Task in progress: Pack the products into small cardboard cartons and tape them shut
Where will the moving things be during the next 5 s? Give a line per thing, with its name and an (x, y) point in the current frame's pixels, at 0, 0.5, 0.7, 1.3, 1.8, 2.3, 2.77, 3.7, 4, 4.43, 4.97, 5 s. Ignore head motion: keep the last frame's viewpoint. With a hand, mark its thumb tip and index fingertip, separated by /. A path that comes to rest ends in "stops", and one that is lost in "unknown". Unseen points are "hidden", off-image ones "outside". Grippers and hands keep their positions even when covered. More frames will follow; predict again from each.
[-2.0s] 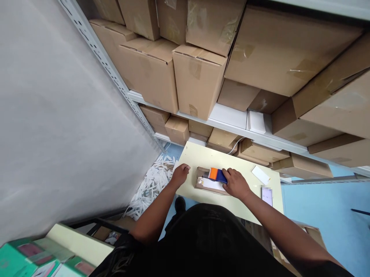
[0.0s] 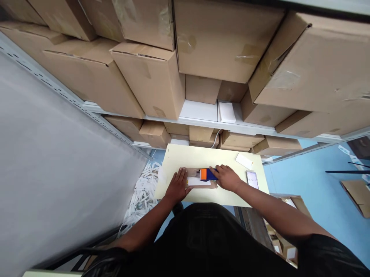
blue and orange tape dispenser: (208, 175) (228, 177) (220, 178) (223, 185) (226, 200) (226, 184) (227, 184) (225, 183) (225, 184) (232, 186) (230, 193) (230, 193)
small cardboard carton: (199, 179) (200, 178) (200, 178) (200, 179) (200, 178) (198, 178) (199, 178) (206, 171) stops
left hand: (192, 187)/(188, 171) (193, 187)/(188, 171) (193, 187)/(188, 171) (193, 188)/(188, 171) (192, 188)/(188, 172) (186, 191)/(180, 177) (185, 190)/(182, 177) (187, 177)/(186, 174) (191, 185)/(192, 186) (229, 175)/(226, 182) (226, 179)/(225, 182) (226, 177)/(225, 179)
right hand: (217, 180)/(210, 167) (235, 182)/(229, 172) (226, 182)/(221, 172) (226, 187)/(224, 179) (226, 199)/(227, 195) (229, 185)/(230, 183) (218, 193)/(219, 180) (225, 180)/(227, 177) (229, 185)/(231, 185) (236, 192)/(237, 181) (232, 200)/(235, 187) (231, 201)/(235, 189)

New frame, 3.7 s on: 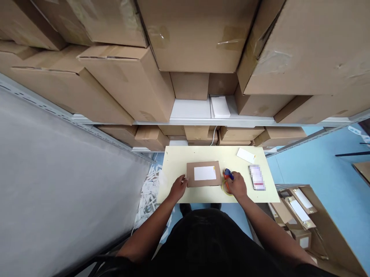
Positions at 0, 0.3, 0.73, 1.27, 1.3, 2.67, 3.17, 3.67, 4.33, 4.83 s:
blue and orange tape dispenser: (228, 181) (228, 181) (234, 184) (233, 192) (233, 191) (214, 195) (217, 176) (219, 194) (225, 195) (222, 168)
small cardboard carton: (204, 174) (204, 174) (204, 174) (204, 174) (204, 174) (203, 177) (201, 173) (207, 169) (207, 165) (209, 165)
left hand: (187, 178)/(186, 176) (191, 188)/(193, 187) (229, 174)/(227, 181) (227, 177)/(227, 181) (227, 175)/(226, 177) (183, 191)/(195, 171) (198, 189)/(197, 173) (210, 191)/(205, 175) (205, 178)/(199, 162) (206, 186)/(206, 169)
right hand: (227, 177)/(230, 174) (232, 182)/(234, 182) (240, 190)/(239, 177) (235, 198)/(238, 185) (235, 199)/(238, 186) (216, 196)/(214, 192) (219, 178)/(217, 174) (220, 197)/(217, 191) (227, 197)/(223, 189) (224, 170)/(223, 167)

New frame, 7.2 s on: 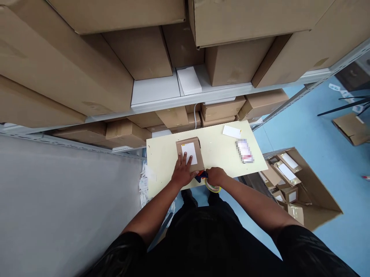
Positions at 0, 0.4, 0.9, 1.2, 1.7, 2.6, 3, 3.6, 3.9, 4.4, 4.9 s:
blue and orange tape dispenser: (209, 182) (209, 190) (222, 163) (222, 163) (222, 163) (222, 163) (222, 163) (222, 163) (220, 163) (221, 160) (195, 105)
small cardboard carton: (190, 155) (192, 155) (192, 157) (192, 157) (193, 163) (192, 163) (191, 163) (190, 164) (192, 163) (195, 160) (191, 163)
left hand: (198, 172)/(192, 156) (197, 169)/(193, 156) (195, 168)/(191, 157) (185, 148)/(181, 141) (176, 171)/(174, 171) (173, 171)/(174, 175) (174, 172)/(174, 174) (172, 162)/(174, 160) (200, 148)/(202, 148) (195, 150)/(197, 151) (171, 172)/(174, 171)

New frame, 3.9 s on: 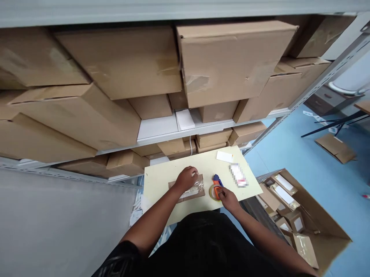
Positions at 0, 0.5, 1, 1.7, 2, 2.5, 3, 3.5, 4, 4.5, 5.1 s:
blue and orange tape dispenser: (217, 189) (218, 185) (191, 138) (164, 124) stops
white shipping label: (224, 156) (224, 156) (224, 156) (224, 156) (224, 156) (224, 156) (223, 155) (220, 153) (213, 150) (207, 153) (201, 168)
left hand: (196, 174)/(199, 174) (192, 177)/(194, 177) (170, 200)/(173, 199) (175, 199)/(178, 198) (214, 169)/(216, 170) (234, 156)/(229, 156) (231, 156)/(229, 158) (214, 149)/(213, 152) (212, 144)/(211, 147) (204, 151)/(204, 154) (204, 178)/(203, 174)
right hand: (219, 193)/(220, 195) (222, 185)/(223, 184) (195, 139)/(194, 131) (189, 127)/(190, 123) (220, 182)/(218, 183) (233, 187)/(231, 187) (233, 185)/(230, 186) (228, 164)/(226, 163) (221, 157)/(219, 149) (221, 158)/(220, 149) (199, 170)/(197, 169)

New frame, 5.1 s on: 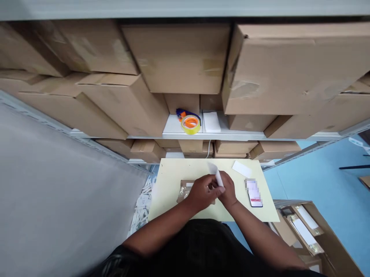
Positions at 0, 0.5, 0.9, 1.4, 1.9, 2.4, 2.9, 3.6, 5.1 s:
white shipping label: (217, 175) (204, 187) (207, 190) (215, 190) (214, 193) (196, 211) (194, 198) (188, 192) (199, 192)
left hand: (222, 190)/(221, 185) (172, 196)/(175, 198) (176, 200)/(177, 202) (188, 201)/(188, 203) (189, 206)/(188, 208) (192, 206)/(191, 209) (161, 216)/(162, 217) (128, 211)/(130, 209) (189, 193)/(189, 189)
right hand: (215, 178)/(213, 175) (188, 197)/(191, 196) (194, 201)/(196, 201) (205, 201)/(205, 200) (204, 202)/(204, 201) (192, 206)/(193, 207) (199, 189)/(200, 192) (193, 193)/(195, 196) (209, 197)/(207, 193)

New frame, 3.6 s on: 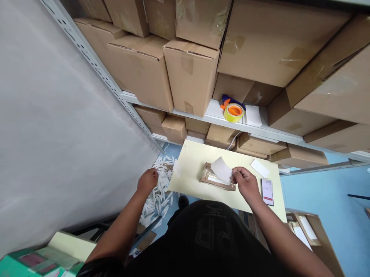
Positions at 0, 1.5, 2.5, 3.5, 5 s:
small cardboard carton: (217, 178) (217, 178) (235, 162) (303, 207) (315, 273)
white shipping label: (222, 170) (221, 175) (236, 159) (327, 215) outside
left hand: (159, 174)/(159, 173) (213, 173)/(213, 170) (223, 162)/(217, 155) (311, 200)/(303, 189) (359, 225)/(344, 224)
right hand: (234, 170)/(232, 174) (230, 181)/(228, 178) (256, 171)/(250, 165) (348, 248)/(337, 238) outside

